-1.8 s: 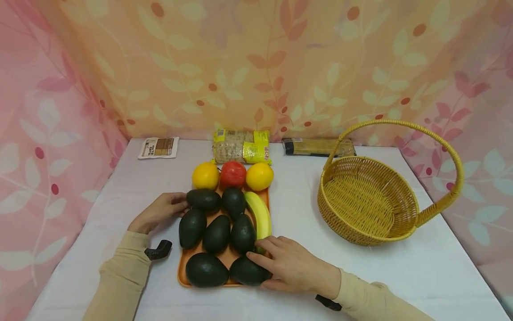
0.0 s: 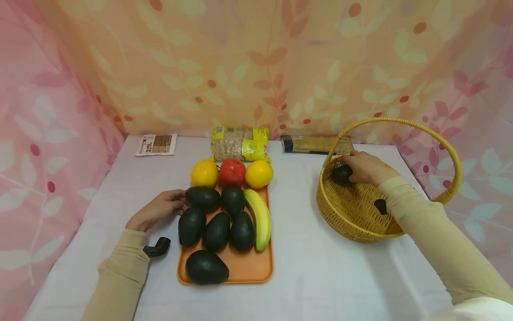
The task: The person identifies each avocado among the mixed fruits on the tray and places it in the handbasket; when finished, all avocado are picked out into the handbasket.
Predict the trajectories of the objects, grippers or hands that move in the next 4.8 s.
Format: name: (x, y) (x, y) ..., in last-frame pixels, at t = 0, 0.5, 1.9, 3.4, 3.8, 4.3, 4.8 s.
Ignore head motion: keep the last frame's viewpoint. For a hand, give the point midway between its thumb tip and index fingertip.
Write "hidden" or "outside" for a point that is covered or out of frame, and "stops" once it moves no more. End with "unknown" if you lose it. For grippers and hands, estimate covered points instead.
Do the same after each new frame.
dark green avocado: (207, 267) (207, 267) (205, 268) (373, 172) (374, 177) stops
right hand: (346, 173) (346, 173) (191, 278) (369, 174) (374, 177) (373, 175) (351, 171)

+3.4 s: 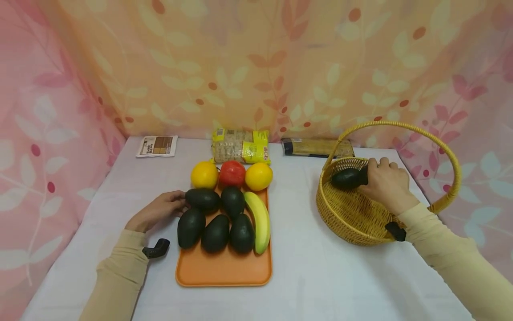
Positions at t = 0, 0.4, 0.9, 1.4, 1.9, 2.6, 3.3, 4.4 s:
dark green avocado: (241, 235) (241, 235) (241, 235) (241, 235) (241, 235) (240, 235) (274, 200) (334, 191)
right hand: (368, 177) (373, 181) (372, 179) (350, 174) (260, 208) (235, 240) (270, 207) (329, 193)

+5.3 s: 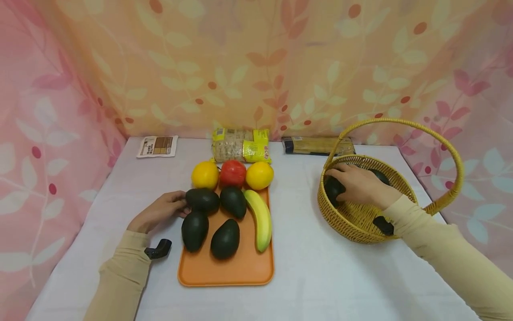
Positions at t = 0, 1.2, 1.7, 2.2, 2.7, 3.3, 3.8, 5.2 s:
dark green avocado: (225, 239) (224, 241) (226, 241) (282, 190) (365, 164) (362, 196) (358, 198) (358, 197)
right hand: (331, 186) (218, 251) (221, 246) (277, 193) (364, 164) (356, 186) (352, 186) (215, 224)

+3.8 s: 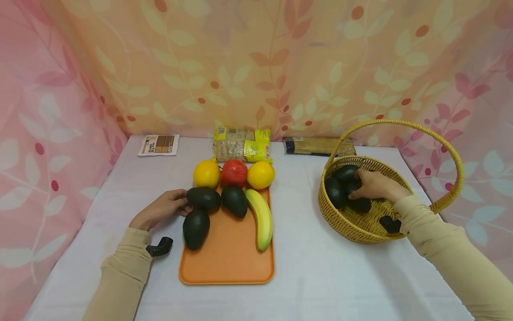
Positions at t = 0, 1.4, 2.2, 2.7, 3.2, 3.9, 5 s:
dark green avocado: (196, 229) (196, 229) (201, 232) (212, 237) (305, 187) (378, 195) (380, 200)
right hand: (353, 187) (217, 223) (200, 234) (210, 238) (303, 188) (380, 197) (379, 201)

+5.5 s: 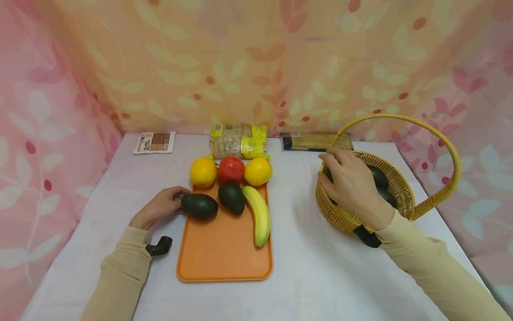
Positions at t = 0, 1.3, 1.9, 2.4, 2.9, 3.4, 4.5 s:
dark green avocado: (232, 198) (228, 200) (228, 200) (303, 172) (356, 200) (351, 208) (353, 211)
right hand: (321, 166) (218, 209) (224, 202) (299, 172) (352, 198) (347, 210) (260, 175)

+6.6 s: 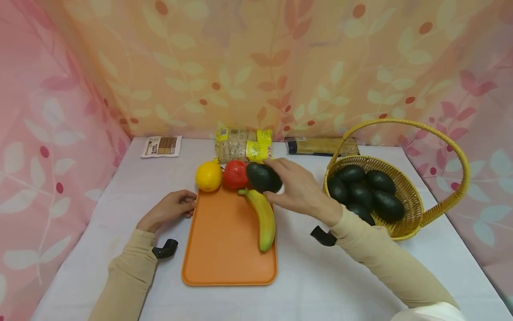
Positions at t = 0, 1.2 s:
dark green avocado: (264, 177) (381, 219)
right hand: (263, 178) (386, 222)

